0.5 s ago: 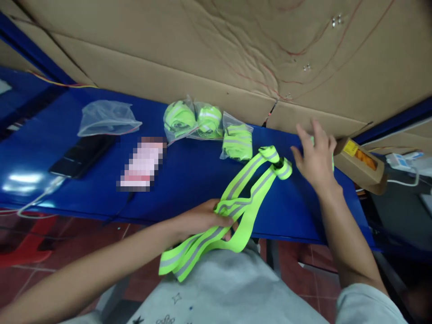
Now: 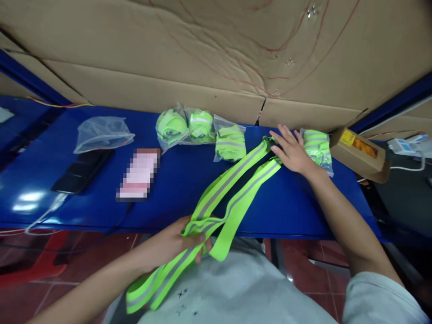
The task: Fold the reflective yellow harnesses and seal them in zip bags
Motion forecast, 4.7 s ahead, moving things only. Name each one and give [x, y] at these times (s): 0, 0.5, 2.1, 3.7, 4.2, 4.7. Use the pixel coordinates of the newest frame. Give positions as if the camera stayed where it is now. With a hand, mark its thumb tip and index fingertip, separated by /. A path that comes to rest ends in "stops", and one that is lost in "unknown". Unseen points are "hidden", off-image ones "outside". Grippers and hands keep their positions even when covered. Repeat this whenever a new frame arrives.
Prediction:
reflective yellow harness: [216, 212] [226, 208] [241, 203] hidden hidden hidden
left hand: [212, 239]/[209, 249] [191, 232]/[187, 207] [238, 160]/[246, 151] unknown
right hand: [271, 148]/[269, 135] [263, 167]/[273, 156] [274, 168]/[268, 159] unknown

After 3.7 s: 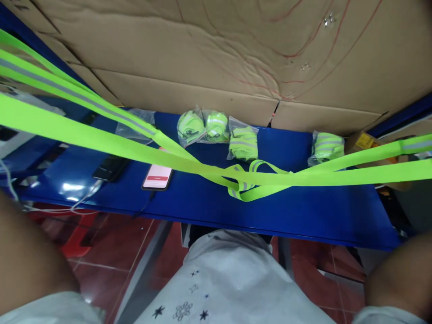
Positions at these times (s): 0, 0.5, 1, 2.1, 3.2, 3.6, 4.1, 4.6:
reflective yellow harness: hidden hidden hidden [262, 190] [250, 175] [250, 188] [246, 186] [241, 189]

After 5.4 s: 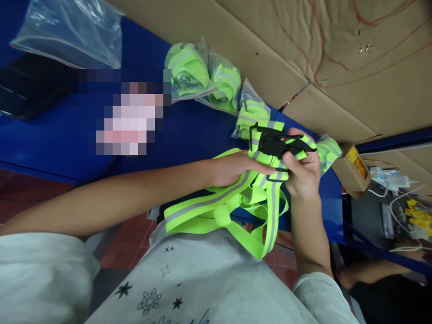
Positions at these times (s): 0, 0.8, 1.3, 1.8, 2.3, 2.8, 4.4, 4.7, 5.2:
reflective yellow harness: [248, 189] [255, 186] [257, 184] [260, 183] [269, 176] [258, 173] [320, 152] [319, 148] [335, 142]
left hand: [280, 174]/[283, 165] [285, 174]/[284, 163] [283, 175]/[285, 179] [284, 174]/[281, 163] [285, 180]/[286, 181] [270, 161]/[274, 158] [269, 194]/[261, 187] [234, 193]/[236, 179] [306, 185]/[312, 195]
right hand: [282, 156]/[290, 133] [286, 157]/[295, 136] [289, 172]/[281, 168] [271, 167]/[275, 145] [285, 159]/[294, 142] [283, 163]/[290, 129] [386, 139]/[394, 130] [361, 140]/[358, 138] [406, 97]/[409, 95]

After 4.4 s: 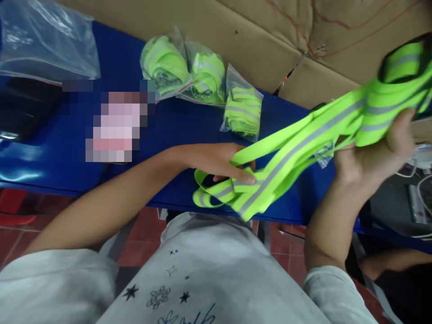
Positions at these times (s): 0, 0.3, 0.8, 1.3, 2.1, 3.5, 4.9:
reflective yellow harness: [317, 135] [313, 131] [327, 120] [323, 129] [279, 149] [255, 162] [247, 157]
left hand: [258, 188]/[254, 181] [223, 191]/[228, 175] [290, 177]/[306, 187] [202, 198]/[209, 173] [294, 173]/[304, 169] [264, 163]/[276, 162] [266, 158]/[267, 143]
right hand: [403, 108]/[413, 94] [366, 113]/[364, 112] [425, 43]/[429, 38] [380, 103]/[383, 95] [300, 127]/[321, 106] [275, 154]/[279, 129] [252, 170]/[248, 135]

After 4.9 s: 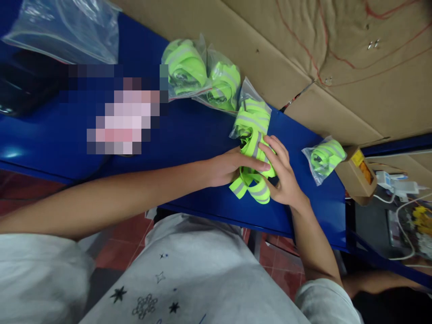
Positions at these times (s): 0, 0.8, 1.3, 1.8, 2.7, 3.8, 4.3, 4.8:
reflective yellow harness: [255, 167] [264, 154] [269, 165] [277, 166] [287, 161] [262, 193] [281, 168] [272, 180]
clear zip bag: [66, 30] [66, 30] [66, 30] [66, 30] [229, 162] [221, 165] [218, 158] [219, 157]
left hand: [275, 171]/[275, 156] [270, 148]/[279, 148] [274, 190]/[282, 163] [272, 190]/[264, 159] [268, 194]/[253, 194] [211, 166]/[216, 132] [250, 188]/[268, 145] [257, 195]/[281, 152]
right hand: [257, 179]/[259, 146] [271, 171]/[265, 154] [275, 178]/[273, 137] [267, 188]/[268, 165] [286, 160]/[280, 154] [261, 201]/[248, 186] [281, 170]/[271, 162] [270, 172]/[266, 165]

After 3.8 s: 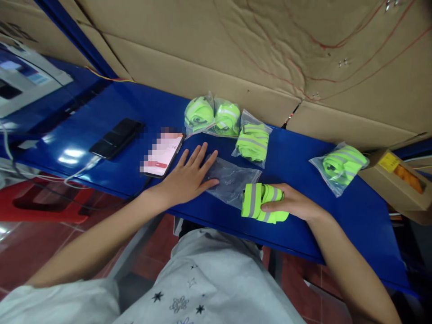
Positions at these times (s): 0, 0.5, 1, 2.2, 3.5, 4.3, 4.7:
reflective yellow harness: [265, 202] [282, 178] [275, 190] [271, 180] [267, 174] [222, 175] [228, 187]
clear zip bag: [231, 181] [228, 174] [228, 173] [225, 168] [225, 175] [226, 176] [227, 184]
left hand: [218, 181]/[221, 153] [254, 199]/[266, 158] [263, 206]/[279, 163] [256, 198]/[284, 175] [265, 189]/[281, 157] [258, 183]/[288, 164] [257, 166]/[267, 151]
right hand: [262, 209]/[251, 197] [279, 179]/[273, 173] [271, 182]/[270, 176] [268, 178]/[279, 166] [265, 180]/[270, 159] [277, 184]/[257, 176] [276, 134]/[274, 160]

